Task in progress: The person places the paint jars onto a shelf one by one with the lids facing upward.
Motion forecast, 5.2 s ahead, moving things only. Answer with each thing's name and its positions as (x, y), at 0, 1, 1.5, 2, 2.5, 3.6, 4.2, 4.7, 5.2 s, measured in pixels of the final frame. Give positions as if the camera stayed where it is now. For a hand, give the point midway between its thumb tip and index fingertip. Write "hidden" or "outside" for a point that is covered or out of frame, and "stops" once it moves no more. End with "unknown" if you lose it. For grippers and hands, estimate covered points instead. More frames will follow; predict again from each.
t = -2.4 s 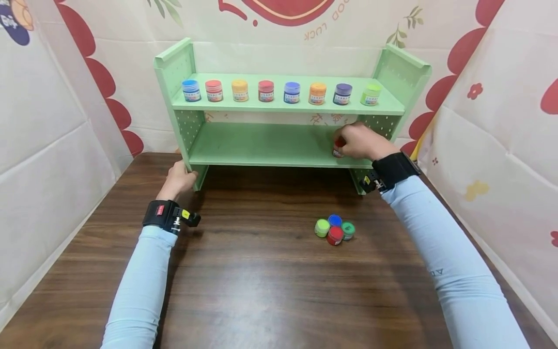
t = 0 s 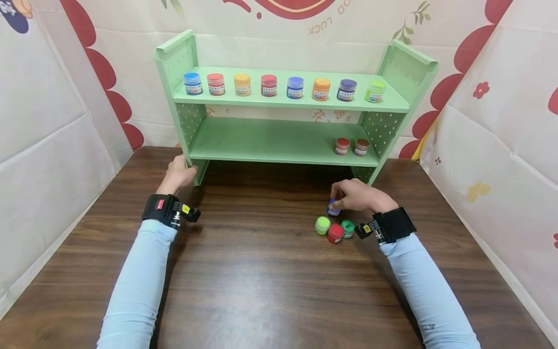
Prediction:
blue-lidded paint jar: (334, 208) (334, 206) (328, 197) (318, 159) (322, 145) stops
dark green paint jar: (348, 229) (348, 229) (348, 229) (348, 229) (348, 229) (348, 229) (348, 229) (349, 229) (345, 212)
right hand: (341, 205) (342, 202) (337, 192) (326, 156) (327, 142) (331, 143) (345, 205) (355, 222) (351, 204)

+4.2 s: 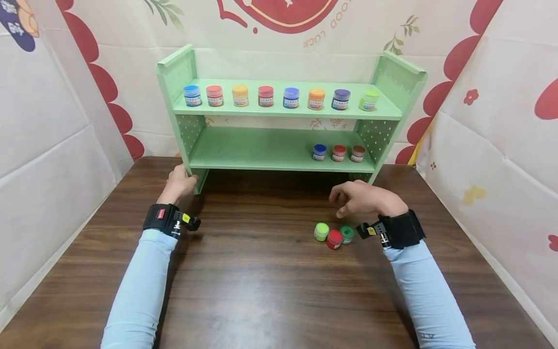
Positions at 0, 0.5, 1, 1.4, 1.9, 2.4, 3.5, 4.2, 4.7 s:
dark green paint jar: (347, 235) (347, 234) (343, 217) (340, 212) (339, 210) (340, 209) (304, 149) stops
right hand: (342, 209) (353, 227) (348, 209) (347, 207) (347, 207) (347, 205) (308, 148) stops

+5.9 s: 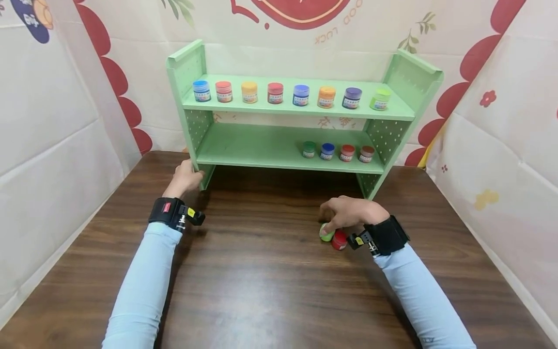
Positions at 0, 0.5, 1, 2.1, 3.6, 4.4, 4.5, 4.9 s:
lime green paint jar: (326, 233) (325, 225) (324, 222) (323, 218) (296, 163) (291, 147) stops
right hand: (329, 226) (328, 220) (330, 221) (329, 218) (302, 161) (295, 145) stops

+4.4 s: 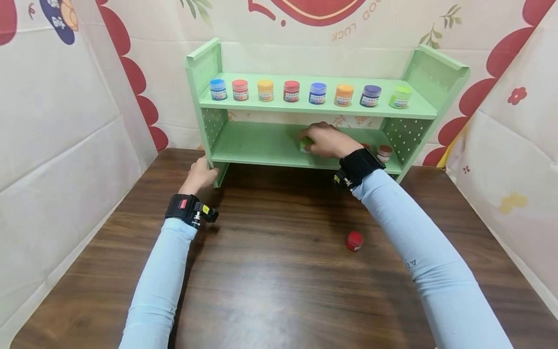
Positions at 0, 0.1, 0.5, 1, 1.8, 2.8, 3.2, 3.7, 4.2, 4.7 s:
red paint jar: (354, 241) (354, 241) (354, 241) (354, 241) (354, 242) (344, 225) (340, 219) (340, 217) (335, 218) (307, 172)
right hand: (310, 144) (310, 144) (309, 144) (327, 186) (354, 230) (350, 224) (348, 218) (348, 213) (345, 212) (317, 170)

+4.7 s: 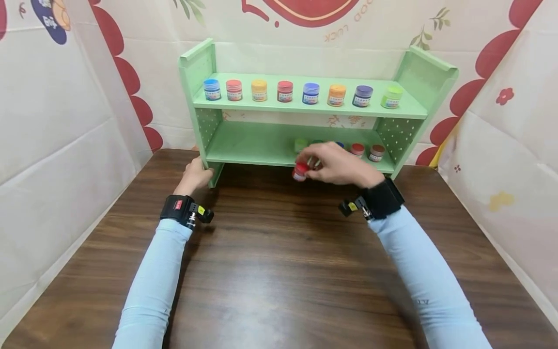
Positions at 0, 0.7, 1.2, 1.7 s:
red paint jar: (301, 172) (275, 144) stops
right hand: (311, 169) (284, 142) (282, 140) (310, 179)

